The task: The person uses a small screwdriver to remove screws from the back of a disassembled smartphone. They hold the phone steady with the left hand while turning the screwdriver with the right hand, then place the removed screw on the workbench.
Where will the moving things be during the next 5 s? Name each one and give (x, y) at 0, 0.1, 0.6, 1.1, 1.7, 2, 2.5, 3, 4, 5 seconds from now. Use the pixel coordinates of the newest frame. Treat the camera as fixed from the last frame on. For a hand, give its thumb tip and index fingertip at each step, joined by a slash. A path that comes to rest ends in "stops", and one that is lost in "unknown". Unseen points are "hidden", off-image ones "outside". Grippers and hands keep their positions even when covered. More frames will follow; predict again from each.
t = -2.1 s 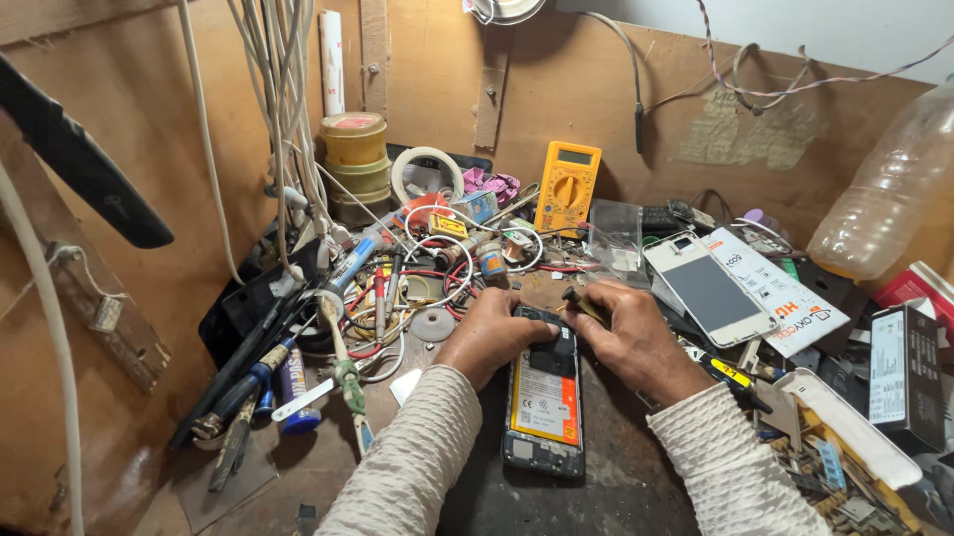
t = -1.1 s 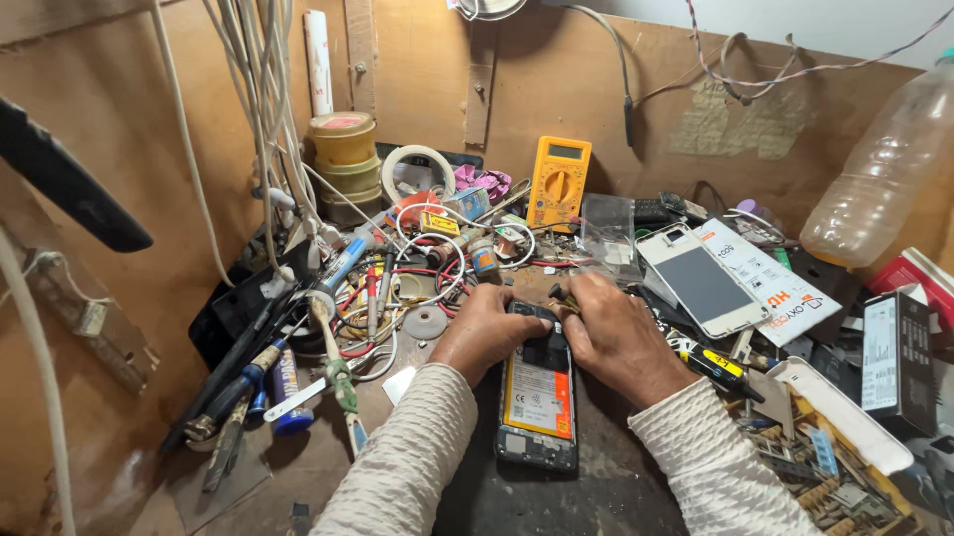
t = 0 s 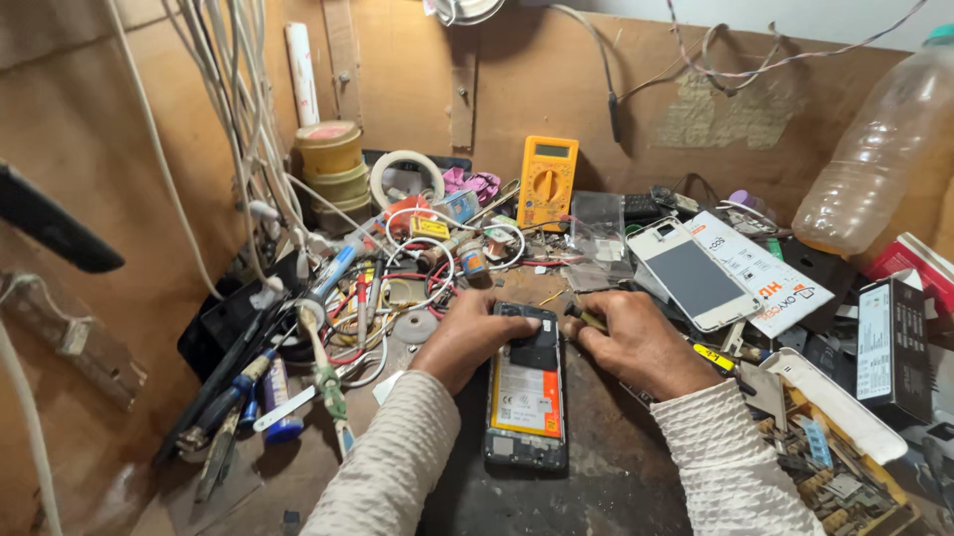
opened black smartphone with orange battery: (526, 387) (524, 387) (511, 395) (482, 397) (502, 399) (511, 395) (515, 396) (513, 396) (520, 401) (522, 409)
small yellow screwdriver: (590, 320) (591, 321) (591, 299) (597, 272) (564, 277) (565, 277) (555, 275) stops
left hand: (533, 327)/(539, 320) (528, 325)/(533, 320) (513, 343)/(520, 326) (501, 338)/(498, 332) (512, 352)/(525, 330) (516, 347)/(529, 325) (520, 348)/(529, 325) (520, 348)/(529, 321) (524, 351)/(531, 329) (526, 355)/(528, 328)
right hand: (568, 325)/(582, 323) (566, 325)/(579, 319) (565, 290)/(574, 276) (596, 249)/(596, 251) (568, 266)/(592, 222) (565, 269)/(589, 227) (551, 271)/(576, 225) (525, 284)/(561, 218) (525, 293)/(560, 223) (527, 298)/(557, 230)

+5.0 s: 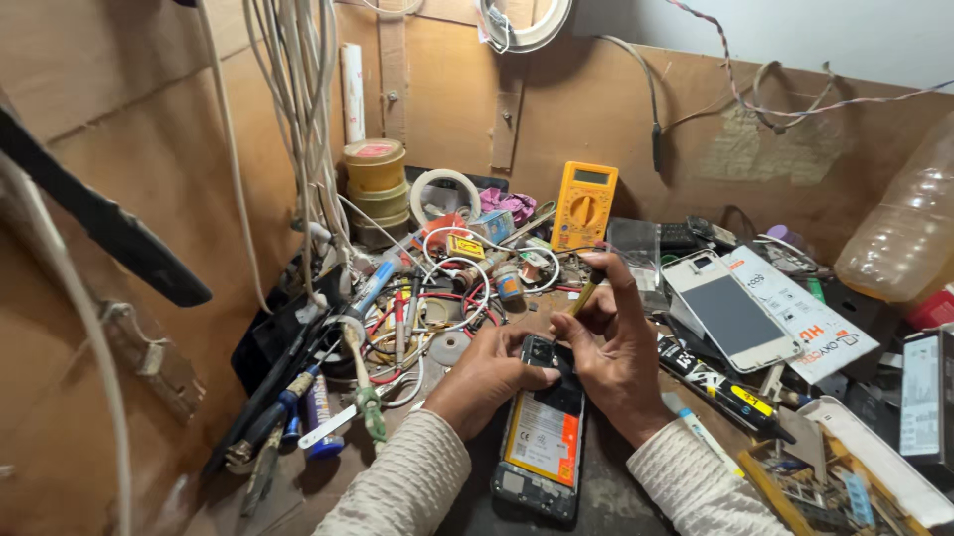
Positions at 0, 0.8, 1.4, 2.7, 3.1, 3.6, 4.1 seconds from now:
small yellow screwdriver: (580, 302) (575, 292) (581, 301) (580, 298) (609, 281) (580, 325) (570, 325)
right hand: (555, 319)/(591, 254) (555, 306)/(587, 242) (577, 291)/(599, 242) (574, 292)/(605, 231) (607, 284)/(626, 229) (559, 336)/(562, 322) (565, 336)/(568, 316)

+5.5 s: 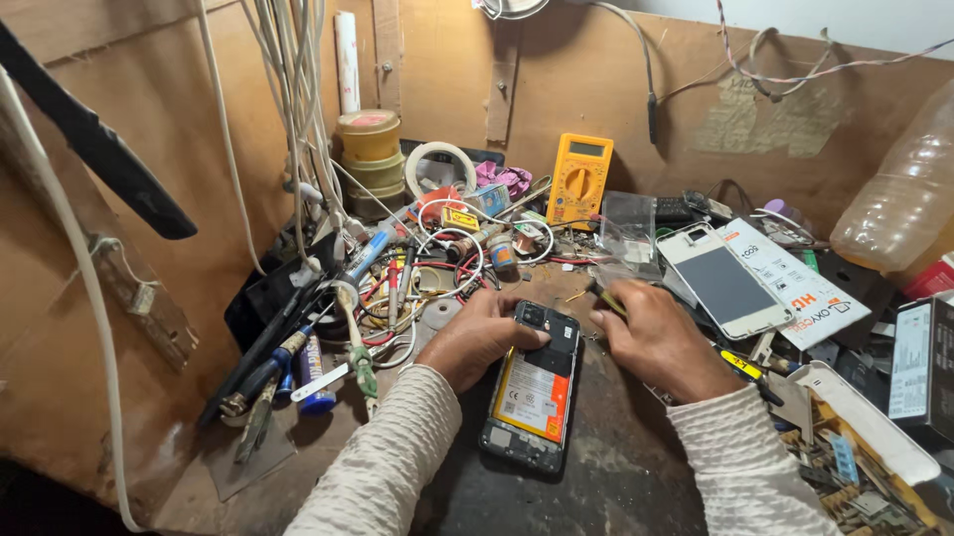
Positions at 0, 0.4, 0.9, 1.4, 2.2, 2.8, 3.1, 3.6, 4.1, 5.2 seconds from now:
small yellow screwdriver: (614, 305) (613, 314) (624, 305) (640, 248) (582, 269) stops
left hand: (539, 342)/(551, 326) (541, 342)/(549, 326) (539, 342)/(547, 322) (543, 335)/(549, 323) (551, 341)/(558, 319) (554, 341)/(565, 321) (557, 342)/(567, 324) (556, 341)/(567, 318) (557, 342)/(570, 316) (557, 340)/(569, 294)
right hand: (595, 313)/(607, 304) (596, 321)/(604, 315) (596, 310)/(612, 308) (624, 246)/(625, 230) (573, 267)/(610, 214) (571, 270)/(601, 217) (571, 270)/(601, 218) (558, 274)/(597, 217) (569, 269)/(602, 215) (570, 267)/(605, 213)

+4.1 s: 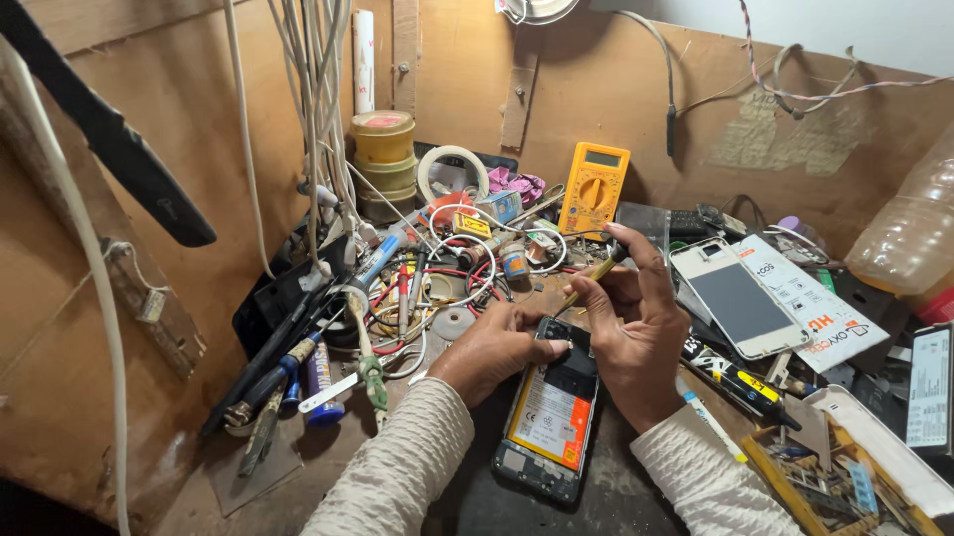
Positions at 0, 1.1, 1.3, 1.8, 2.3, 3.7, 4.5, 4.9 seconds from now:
left hand: (563, 352)/(576, 326) (563, 350)/(576, 303) (564, 350)/(574, 325) (562, 351)/(573, 319) (562, 352)/(573, 328) (556, 350)/(566, 338) stops
right hand: (579, 279)/(615, 225) (581, 277)/(619, 224) (570, 280)/(612, 223) (563, 287)/(599, 222) (554, 290)/(599, 223) (562, 284)/(595, 226) (576, 265)/(604, 221) (584, 266)/(610, 217)

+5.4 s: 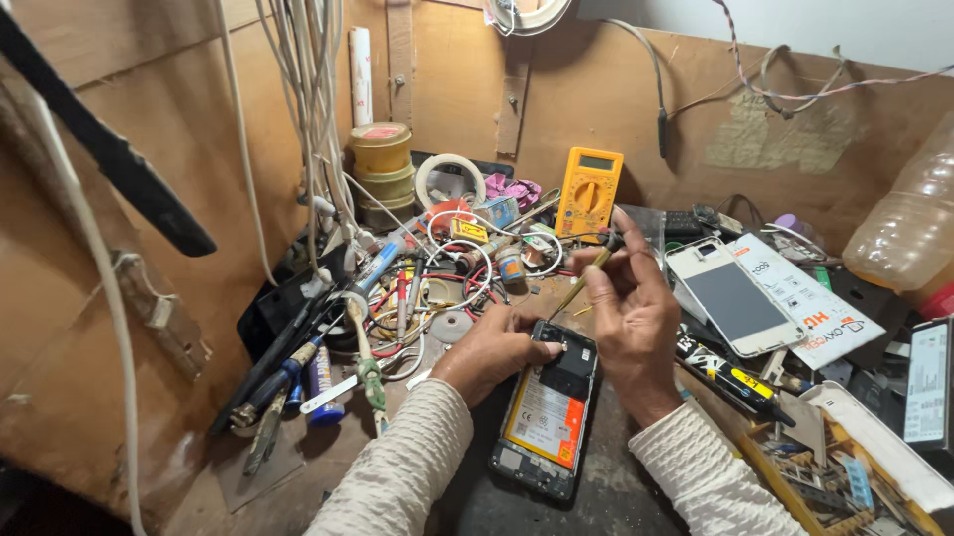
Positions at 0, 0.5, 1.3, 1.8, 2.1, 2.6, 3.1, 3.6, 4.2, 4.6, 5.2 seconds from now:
opened black smartphone with orange battery: (546, 411) (544, 411) (543, 405) (522, 395) (515, 398) (517, 400) (517, 400) (517, 398) (519, 399) (523, 400) (527, 399)
small yellow screwdriver: (586, 277) (589, 277) (605, 307) (594, 311) (598, 311) (593, 318) (584, 320) (579, 320) (585, 318) stops
right hand: (586, 273)/(615, 213) (582, 273)/(616, 210) (577, 306)/(590, 296) (566, 319)/(574, 306) (569, 318)/(580, 312) (578, 326)/(571, 309) (575, 328)/(570, 309) (571, 329)/(578, 318) (569, 323)/(573, 312) (578, 326)/(577, 309) (577, 330)/(573, 313)

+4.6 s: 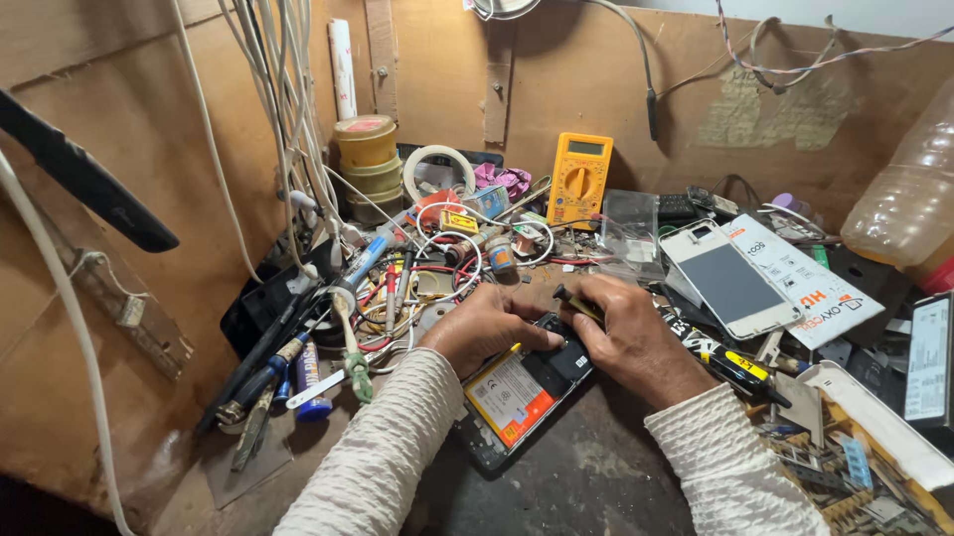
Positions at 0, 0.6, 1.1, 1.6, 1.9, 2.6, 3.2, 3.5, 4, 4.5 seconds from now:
small yellow screwdriver: (584, 307) (582, 312) (583, 310) (586, 309) (614, 277) (610, 281) (606, 283) (610, 286) (599, 282) (596, 281)
right hand: (574, 316)/(573, 298) (574, 319)/(569, 302) (575, 319)/(567, 298) (575, 316)/(576, 298) (603, 267)/(584, 277) (608, 271)/(653, 228) (604, 272)/(641, 234) (611, 273)/(642, 242) (596, 270)/(639, 220) (592, 271)/(635, 218)

